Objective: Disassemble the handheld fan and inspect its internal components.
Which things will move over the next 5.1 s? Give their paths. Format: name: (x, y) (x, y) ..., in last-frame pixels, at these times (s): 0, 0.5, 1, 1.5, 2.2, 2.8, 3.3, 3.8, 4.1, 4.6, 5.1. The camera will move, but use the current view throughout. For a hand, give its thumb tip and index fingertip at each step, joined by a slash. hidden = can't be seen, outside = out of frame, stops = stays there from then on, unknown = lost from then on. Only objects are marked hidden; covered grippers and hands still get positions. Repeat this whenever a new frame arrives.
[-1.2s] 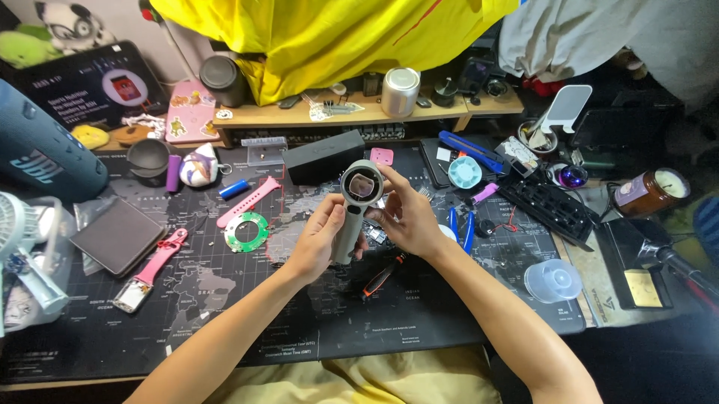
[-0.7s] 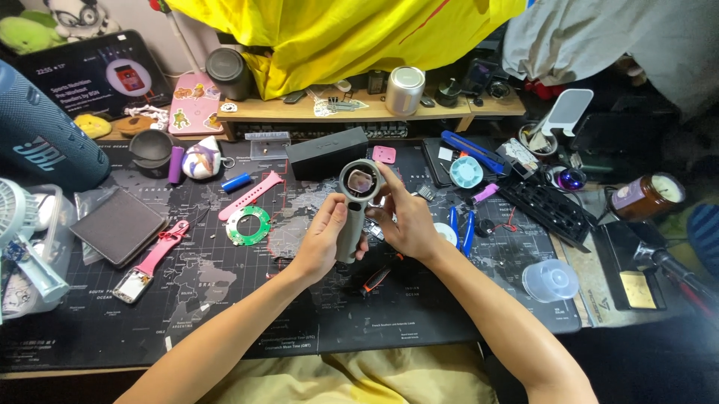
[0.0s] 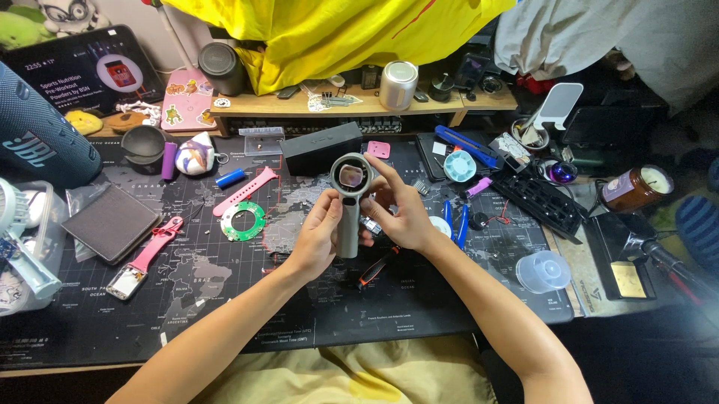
gray handheld fan: (349, 200) (345, 198) (340, 200) (337, 200) (340, 201) (337, 204) (338, 208) (339, 209) (339, 212) (340, 216) (348, 195)
left hand: (337, 200)/(353, 195) (334, 200)/(349, 189) (330, 202)/(346, 193) (327, 200)/(343, 193) (330, 205)/(344, 193) (329, 202)/(346, 200) (328, 204)/(349, 199) (340, 217)/(353, 209) (337, 221)/(351, 217) (339, 228)/(351, 225) (340, 209)/(348, 194)
right hand: (362, 200)/(367, 155) (356, 200)/(372, 185) (349, 208)/(364, 187) (347, 209)/(361, 189) (354, 208)/(368, 169) (353, 214)/(363, 168) (349, 220)/(360, 172) (346, 227)/(355, 177) (344, 232)/(355, 181) (345, 241)/(361, 186) (363, 219)/(376, 167)

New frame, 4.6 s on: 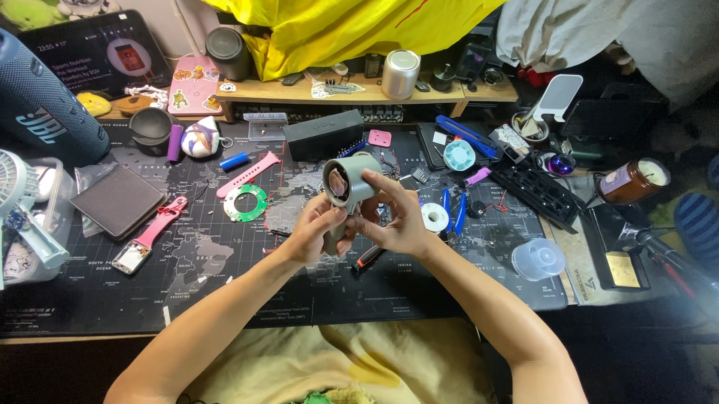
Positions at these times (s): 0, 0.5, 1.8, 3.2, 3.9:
gray handheld fan: (346, 198) (354, 178) (370, 190) (356, 180) (350, 180)
left hand: (344, 210)/(355, 208) (346, 191)/(354, 177) (357, 202)/(371, 194) (351, 188)/(357, 176) (344, 184)/(356, 176)
right hand: (349, 222)/(367, 167) (368, 201)/(381, 150) (366, 212)/(389, 147) (375, 175)/(369, 140) (382, 175)/(366, 139)

